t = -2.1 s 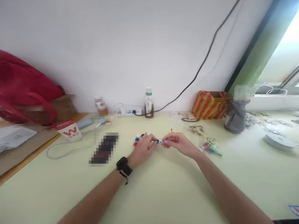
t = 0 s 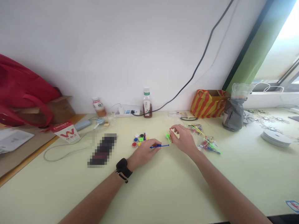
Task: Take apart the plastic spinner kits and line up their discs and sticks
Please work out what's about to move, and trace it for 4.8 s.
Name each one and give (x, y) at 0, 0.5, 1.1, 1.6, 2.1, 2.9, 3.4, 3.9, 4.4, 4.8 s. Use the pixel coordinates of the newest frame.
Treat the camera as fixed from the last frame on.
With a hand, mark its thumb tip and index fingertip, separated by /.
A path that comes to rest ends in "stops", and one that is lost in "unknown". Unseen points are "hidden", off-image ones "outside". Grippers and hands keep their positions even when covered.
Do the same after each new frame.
blue spinner disc: (159, 146) (161, 149) hidden hidden (162, 152) stops
yellow plastic spinner: hidden (161, 137) (167, 148) (167, 148) (167, 147) (167, 147) (167, 147) (167, 147) hidden hidden
green plastic spinner: (168, 137) (161, 140) (164, 144) (160, 146) (157, 148) stops
red plastic spinner: (171, 131) (165, 139) (166, 149) (166, 146) (164, 148) stops
black plastic spinner: hidden (169, 140) (170, 153) (171, 152) (168, 151) stops
clear plastic bag: (173, 118) (173, 118) (173, 118) (173, 118) (173, 118) (172, 119) (167, 118) (161, 125) (157, 121) (154, 125)
left hand: (161, 148)/(162, 146) (161, 151)/(163, 138) (161, 150)/(165, 143) (162, 151)/(164, 141) (149, 135)/(149, 128) (149, 139)/(151, 132) (147, 137)/(148, 134) (156, 120)/(156, 117) (156, 118)/(155, 119) (155, 115)/(155, 117)
right hand: (170, 131)/(170, 131) (167, 141)/(163, 140) (167, 153)/(167, 140) (168, 150)/(166, 142) (174, 126)/(176, 121) (178, 123)/(179, 117) (175, 118)/(174, 112) (168, 126)/(161, 117) (167, 110)/(166, 115) (162, 117)/(161, 121)

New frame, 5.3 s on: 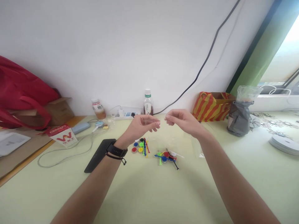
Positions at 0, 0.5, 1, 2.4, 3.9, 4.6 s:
clear plastic bag: (160, 129) (158, 120) (159, 123) (164, 141) (161, 140) (159, 143)
left hand: (160, 122)/(160, 121) (146, 112)/(145, 110) (150, 116)/(154, 116) (157, 155)/(173, 140) (162, 148)/(177, 138) (162, 159)/(176, 145)
right hand: (165, 118)/(167, 122) (172, 119)/(171, 116) (173, 118)/(168, 118) (172, 177)/(146, 155) (173, 153)/(151, 148) (166, 142)/(150, 149)

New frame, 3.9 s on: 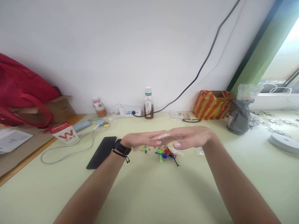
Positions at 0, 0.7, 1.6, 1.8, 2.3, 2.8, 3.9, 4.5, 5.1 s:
blue spinner stick: (164, 156) (164, 156) (164, 156) (164, 156) (164, 156) (164, 156) (165, 155) (168, 142) (176, 109)
blue spinner disc: (164, 156) (164, 156) (164, 156) (164, 156) (164, 156) (164, 156) (165, 155) (168, 142) (176, 109)
yellow plastic spinner: hidden hidden (171, 144) (173, 131) (172, 115) (157, 132) (141, 124) (145, 121) (153, 126)
clear plastic bag: (161, 137) (159, 140) (145, 130) (146, 131) (152, 129) (154, 130) (148, 115) (153, 119) (158, 120)
left hand: (162, 145)/(177, 135) (162, 155)/(176, 142) (149, 135)/(155, 124) (150, 136)/(156, 126) (154, 134)/(163, 128) (156, 134)/(167, 128) (144, 118)/(144, 118) (155, 126)/(152, 121) (160, 131)/(158, 127)
right hand: (173, 149)/(151, 145) (166, 139)/(150, 146) (170, 142)/(170, 142) (173, 128)/(175, 129) (181, 113)/(179, 113) (168, 118)/(167, 121) (160, 157)/(156, 153) (168, 138)/(168, 139) (181, 105)/(181, 105)

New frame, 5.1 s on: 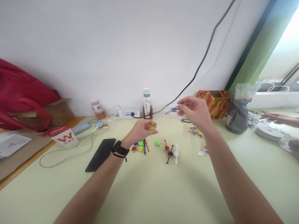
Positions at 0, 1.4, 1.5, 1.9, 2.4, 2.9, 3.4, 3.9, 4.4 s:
blue spinner stick: (173, 110) (158, 123) (158, 123) (155, 124) (159, 128) (161, 126) (155, 125) (156, 127) (159, 131)
blue spinner disc: (173, 110) (157, 123) (157, 123) (154, 124) (159, 128) (161, 126) (154, 125) (156, 127) (159, 131)
yellow plastic spinner: (151, 127) (144, 120) (143, 120) (143, 120) (148, 125) (149, 123) (144, 122) (145, 122) (148, 126)
green plastic spinner: (158, 143) (158, 143) (158, 143) (161, 128) (169, 115) (165, 118) (156, 122) (157, 124) (161, 127)
red plastic spinner: (167, 148) (167, 148) (167, 148) (167, 148) (167, 148) (167, 148) (167, 148) (166, 143) (169, 108)
clear plastic bag: (156, 121) (152, 118) (152, 118) (151, 117) (157, 120) (158, 119) (152, 118) (154, 119) (158, 121)
left hand: (159, 132)/(157, 128) (152, 125)/(148, 122) (151, 126)/(149, 123) (150, 126)/(147, 123) (154, 129)/(152, 126) (156, 127)/(154, 125) (152, 126)/(149, 124) (152, 127)/(150, 125) (154, 131)/(153, 127)
right hand: (179, 106)/(179, 106) (165, 146)/(162, 144) (165, 146)/(161, 143) (169, 125)/(167, 128) (176, 112)/(175, 112) (171, 113)/(171, 113) (171, 118)/(173, 122) (165, 138)/(163, 139) (172, 104)/(174, 106)

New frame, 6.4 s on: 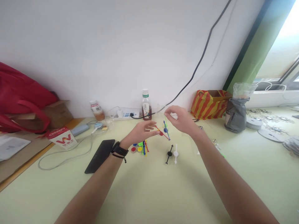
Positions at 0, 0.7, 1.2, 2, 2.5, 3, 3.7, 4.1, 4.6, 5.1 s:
blue spinner stick: (166, 131) (158, 129) (156, 136) (164, 140) (168, 150) (165, 148) hidden hidden hidden hidden
blue spinner disc: (166, 130) (158, 129) hidden hidden hidden hidden hidden hidden hidden hidden
yellow plastic spinner: hidden (154, 129) (156, 135) (162, 141) (162, 152) stops
green plastic spinner: (165, 126) (153, 127) (157, 134) (163, 139) (165, 147) (162, 146) (161, 148) stops
black plastic spinner: (170, 154) (170, 154) (168, 154) (178, 136) (180, 120) (169, 131) (169, 147) (167, 147) stops
white plastic spinner: (176, 154) (176, 154) (176, 154) (192, 138) (198, 137) (176, 135) (166, 125) (156, 136) (154, 145) (161, 144)
clear plastic bag: (160, 122) (157, 124) (156, 131) (162, 138) (165, 146) (164, 142) (163, 143) stops
left hand: (159, 133)/(158, 125) (163, 134)/(162, 131) (164, 141)/(161, 133) (170, 144)/(166, 138) (170, 155)/(166, 147) (168, 155)/(167, 145) (168, 157)/(165, 146) (166, 155)/(164, 150) (166, 154)/(164, 151) (168, 153)/(165, 141)
right hand: (167, 117)/(165, 120) (173, 117)/(171, 118) (176, 154)/(174, 151) (190, 137)/(191, 136) (187, 116)/(189, 117) (178, 128)/(178, 130) (174, 119)/(170, 120) (163, 133)/(163, 137) (158, 141)/(156, 146) (165, 133)/(166, 137)

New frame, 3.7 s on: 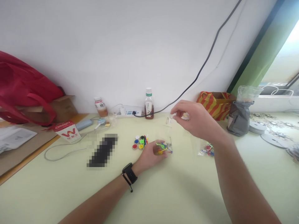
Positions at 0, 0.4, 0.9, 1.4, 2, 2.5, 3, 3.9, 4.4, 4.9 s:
yellow plastic spinner: (161, 152) (159, 151) (160, 151) (160, 150) (160, 151) hidden hidden (159, 158) (161, 160) (160, 160)
green plastic spinner: (162, 147) (161, 145) (161, 145) (161, 147) (162, 148) hidden hidden (164, 154) (165, 156) (167, 155)
black plastic spinner: (170, 146) (168, 146) (168, 146) (167, 146) hidden hidden (168, 147) (172, 154) (173, 156) (173, 158)
white plastic spinner: (169, 124) (159, 134) (157, 142) (162, 143) (163, 144) hidden hidden hidden hidden hidden
clear plastic bag: (164, 142) (163, 142) (162, 144) (163, 143) (163, 144) (160, 148) (164, 143) (165, 154) stops
left hand: (169, 156)/(166, 144) (167, 154)/(164, 149) (166, 152)/(165, 149) (168, 152)/(166, 140) (165, 151)/(167, 144) (166, 150)/(164, 146) (162, 142)/(164, 137) (157, 137)/(159, 130) (158, 138)/(162, 131) (157, 137)/(158, 130)
right hand: (177, 118)/(173, 119) (165, 131)/(165, 135) (160, 139)/(157, 143) (166, 132)/(168, 136) (172, 140)/(170, 143) (156, 142)/(159, 148) (166, 136)/(170, 139) (165, 140)/(165, 144) (161, 143)/(160, 146) (164, 136)/(167, 139)

